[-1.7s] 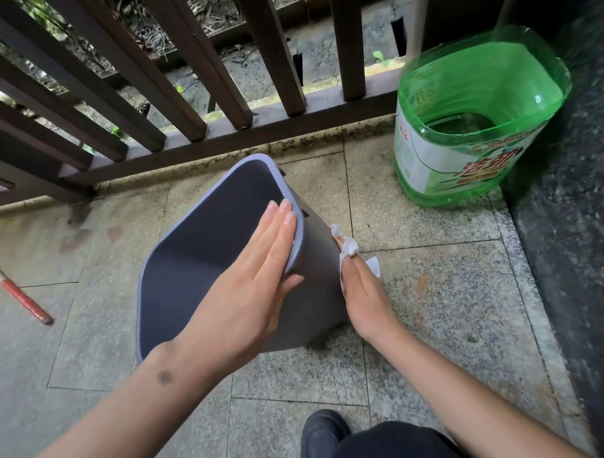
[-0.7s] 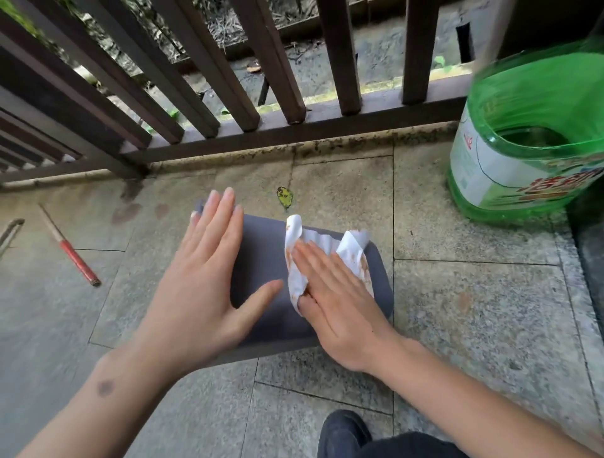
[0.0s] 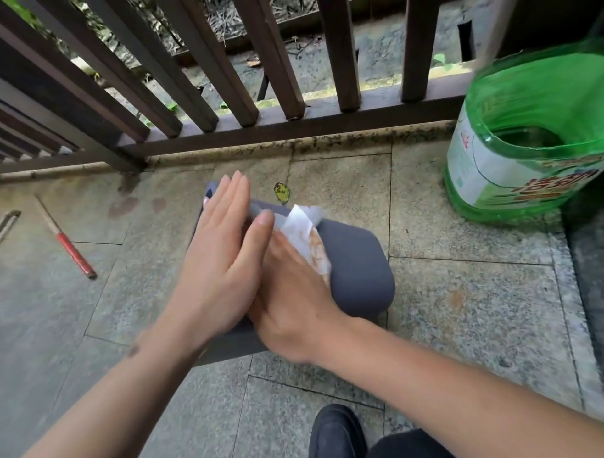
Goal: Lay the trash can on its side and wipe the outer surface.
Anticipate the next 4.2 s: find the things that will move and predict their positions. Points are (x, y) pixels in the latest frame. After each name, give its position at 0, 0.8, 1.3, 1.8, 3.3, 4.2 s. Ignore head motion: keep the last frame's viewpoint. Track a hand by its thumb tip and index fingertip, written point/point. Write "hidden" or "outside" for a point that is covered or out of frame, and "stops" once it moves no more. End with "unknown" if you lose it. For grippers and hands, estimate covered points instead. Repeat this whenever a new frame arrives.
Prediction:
gray-purple plastic trash can: (283, 283) (273, 290) (272, 274) (281, 275) (259, 298) (251, 299)
stained white wet wipe: (304, 238) (280, 222) (316, 220) (353, 243) (363, 269) (342, 248)
left hand: (264, 213)/(246, 172) (232, 211)/(216, 177) (252, 230)/(240, 187) (250, 244)/(253, 197) (210, 251)/(173, 215) (211, 244)/(168, 215)
right hand: (227, 273)/(217, 224) (228, 253)/(208, 222) (272, 225)/(259, 226) (353, 237)/(348, 264) (344, 297)/(356, 257) (297, 285)/(302, 242)

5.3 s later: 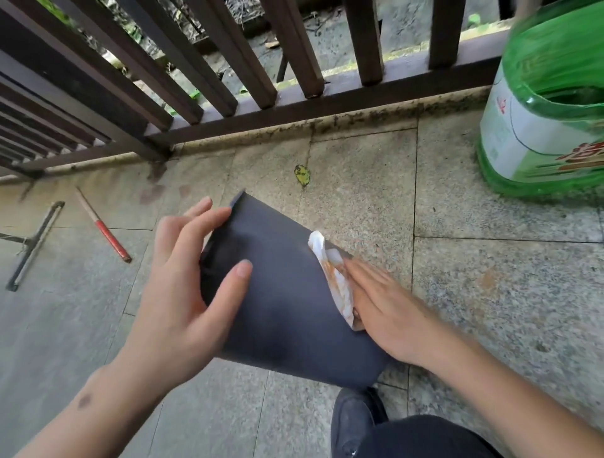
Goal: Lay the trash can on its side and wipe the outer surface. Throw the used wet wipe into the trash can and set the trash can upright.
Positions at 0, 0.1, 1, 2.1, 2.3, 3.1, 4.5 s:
gray-purple plastic trash can: (285, 297) (282, 294) (280, 323) (291, 310) (295, 310) (320, 297) (315, 325)
stained white wet wipe: (335, 279) (336, 288) (271, 259) (374, 232) (396, 241) (316, 105) hidden
left hand: (244, 263)/(233, 214) (243, 245)/(228, 190) (242, 230)/(243, 195) (339, 245)/(324, 187) (345, 243)/(318, 175) (473, 301)/(484, 231) (368, 268)/(394, 210)
right hand: (354, 279)/(340, 248) (351, 294)/(341, 260) (245, 264)/(229, 234) (384, 201)/(360, 211) (407, 209)/(377, 218) (332, 107)/(315, 114) (368, 227)/(372, 228)

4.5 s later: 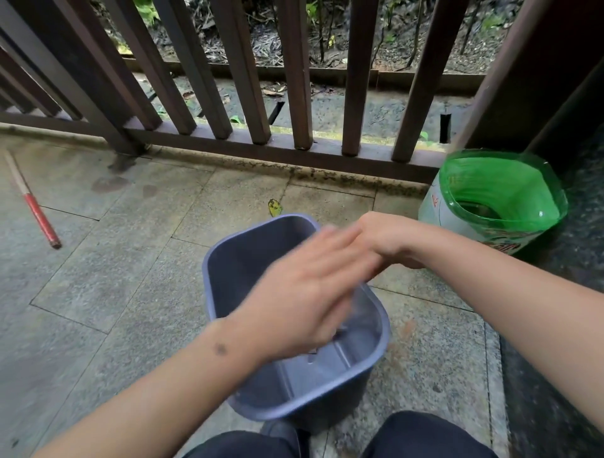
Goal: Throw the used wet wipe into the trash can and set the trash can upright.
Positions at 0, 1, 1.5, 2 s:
gray-purple plastic trash can: (297, 323) (355, 328) (467, 342) (469, 341)
stained white wet wipe: hidden (327, 309) (445, 318) (449, 318)
left hand: (344, 287)/(369, 250) (278, 304)/(285, 256) (395, 297)/(415, 251) (389, 323)/(421, 283)
right hand: (339, 262)/(341, 264) (411, 302)/(390, 255) (542, 373)/(549, 307) (540, 375)/(548, 312)

